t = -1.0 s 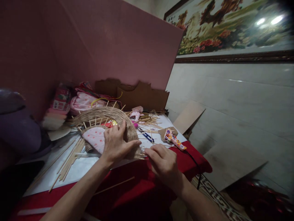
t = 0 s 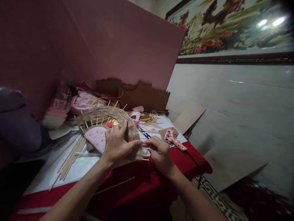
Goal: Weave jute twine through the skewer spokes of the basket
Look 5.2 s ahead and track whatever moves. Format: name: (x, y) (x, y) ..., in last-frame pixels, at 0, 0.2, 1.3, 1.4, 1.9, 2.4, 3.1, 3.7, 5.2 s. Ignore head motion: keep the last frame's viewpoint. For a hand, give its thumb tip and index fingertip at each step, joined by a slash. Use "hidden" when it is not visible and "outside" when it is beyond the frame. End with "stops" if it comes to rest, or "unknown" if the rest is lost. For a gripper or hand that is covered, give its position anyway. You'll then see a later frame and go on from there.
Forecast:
fan-shaped jute and skewer basket: (106, 126) (106, 127) (116, 129) (116, 129) (112, 127) (111, 126) (115, 130) (119, 134) (119, 138)
strand of jute twine: (144, 147) (144, 146) (147, 139) (147, 139) (143, 137) (143, 137) (143, 125) (139, 127) (140, 128)
left hand: (140, 139)/(128, 121) (141, 141)/(128, 121) (142, 148)/(135, 126) (142, 148)/(134, 126) (139, 137)/(128, 121) (137, 140)/(134, 125) (137, 139)/(130, 125) (139, 147)/(135, 131) (140, 147)/(141, 130)
right hand: (147, 144)/(144, 146) (145, 143)/(143, 145) (143, 134)/(145, 135) (143, 135)/(144, 136) (140, 136)/(143, 139) (140, 136)/(143, 139) (143, 120)/(142, 122) (140, 122)/(139, 123) (139, 125)/(141, 129)

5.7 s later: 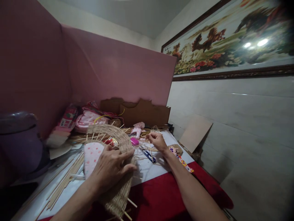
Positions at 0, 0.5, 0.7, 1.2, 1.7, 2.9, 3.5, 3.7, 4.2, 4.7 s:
fan-shaped jute and skewer basket: (112, 157) (114, 160) (116, 163) (119, 163) (117, 161) (118, 169) (114, 169) (115, 170) (115, 172) (116, 173)
strand of jute twine: (145, 140) (142, 145) (141, 146) (139, 146) (140, 148) (138, 156) (139, 153) (139, 152) stops
left hand: (135, 166)/(136, 150) (137, 169)/(138, 154) (138, 169)/(139, 153) (136, 163)/(141, 156) (135, 162)/(140, 153) (135, 160)/(131, 144) (130, 153)/(132, 148) (133, 155)/(132, 149) (136, 161)/(134, 153) (137, 165)/(135, 157)
right hand: (146, 134)/(147, 140) (142, 140)/(142, 147) (139, 142)/(141, 148) (137, 143)/(139, 149) (140, 146)/(139, 146) (137, 156)/(138, 158) (140, 153)/(142, 154) (140, 151)/(141, 152) (140, 148)/(141, 149) (138, 148)/(142, 148)

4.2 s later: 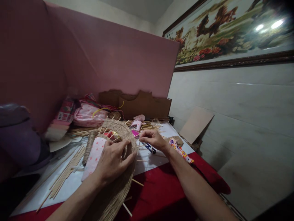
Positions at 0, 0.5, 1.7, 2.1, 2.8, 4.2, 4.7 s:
fan-shaped jute and skewer basket: (115, 163) (116, 165) (118, 159) (118, 160) (119, 165) (124, 167) (127, 167)
strand of jute twine: (139, 142) (139, 142) (142, 136) (141, 136) (142, 135) (141, 134) (146, 134)
left hand: (135, 153)/(133, 145) (136, 156)/(134, 149) (136, 160)/(136, 141) (137, 163)/(140, 144) (141, 167)/(146, 155) (145, 176)/(149, 161) (146, 182)/(153, 163)
right hand: (139, 140)/(141, 141) (138, 140)/(142, 140) (142, 134)/(143, 137) (140, 135)/(141, 138) (141, 133)/(144, 135) (142, 133)/(140, 133) (143, 133)/(143, 134)

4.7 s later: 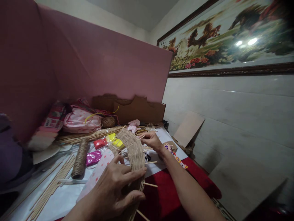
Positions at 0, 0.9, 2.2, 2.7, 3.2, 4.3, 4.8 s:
fan-shaped jute and skewer basket: (122, 178) (116, 175) hidden hidden (115, 181) (123, 191) (125, 191)
strand of jute twine: (141, 141) (138, 140) (134, 150) (134, 147) (135, 144) stops
left hand: (142, 194)/(148, 173) (139, 182)/(143, 166) unknown
right hand: (138, 140)/(138, 140) (142, 138)/(137, 141) (133, 148)/(134, 150) (134, 148)/(133, 148) (135, 145)/(135, 145) (137, 140)/(139, 142) (136, 143)/(138, 143)

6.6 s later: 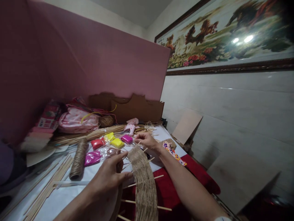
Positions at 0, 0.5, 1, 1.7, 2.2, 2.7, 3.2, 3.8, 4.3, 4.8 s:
fan-shaped jute and skewer basket: hidden (130, 191) (129, 189) (128, 185) (128, 185) (127, 185) (124, 184) (123, 184) (119, 181) (119, 180)
right hand: (133, 141)/(136, 142) (136, 138)/(139, 139) (139, 144)/(141, 144) (138, 146)/(137, 141) (139, 145)/(135, 141) (138, 145)/(135, 143) (137, 144)/(137, 144) (137, 147)/(137, 147) stops

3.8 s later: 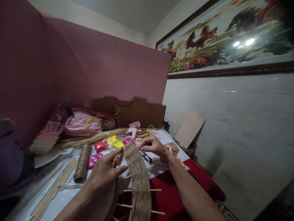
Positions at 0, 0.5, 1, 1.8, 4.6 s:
fan-shaped jute and skewer basket: (126, 187) (122, 184) (121, 183) (117, 182) hidden
strand of jute twine: (139, 149) (138, 149) (138, 149) (136, 153) (129, 153)
left hand: (125, 165)/(123, 147) (121, 159)/(119, 144) (120, 156)/(114, 142) (113, 152)/(108, 140) unknown
right hand: (140, 150)/(139, 150) (139, 149)/(139, 151) (139, 150)/(137, 150) (136, 154)/(135, 155) (132, 156)/(127, 152)

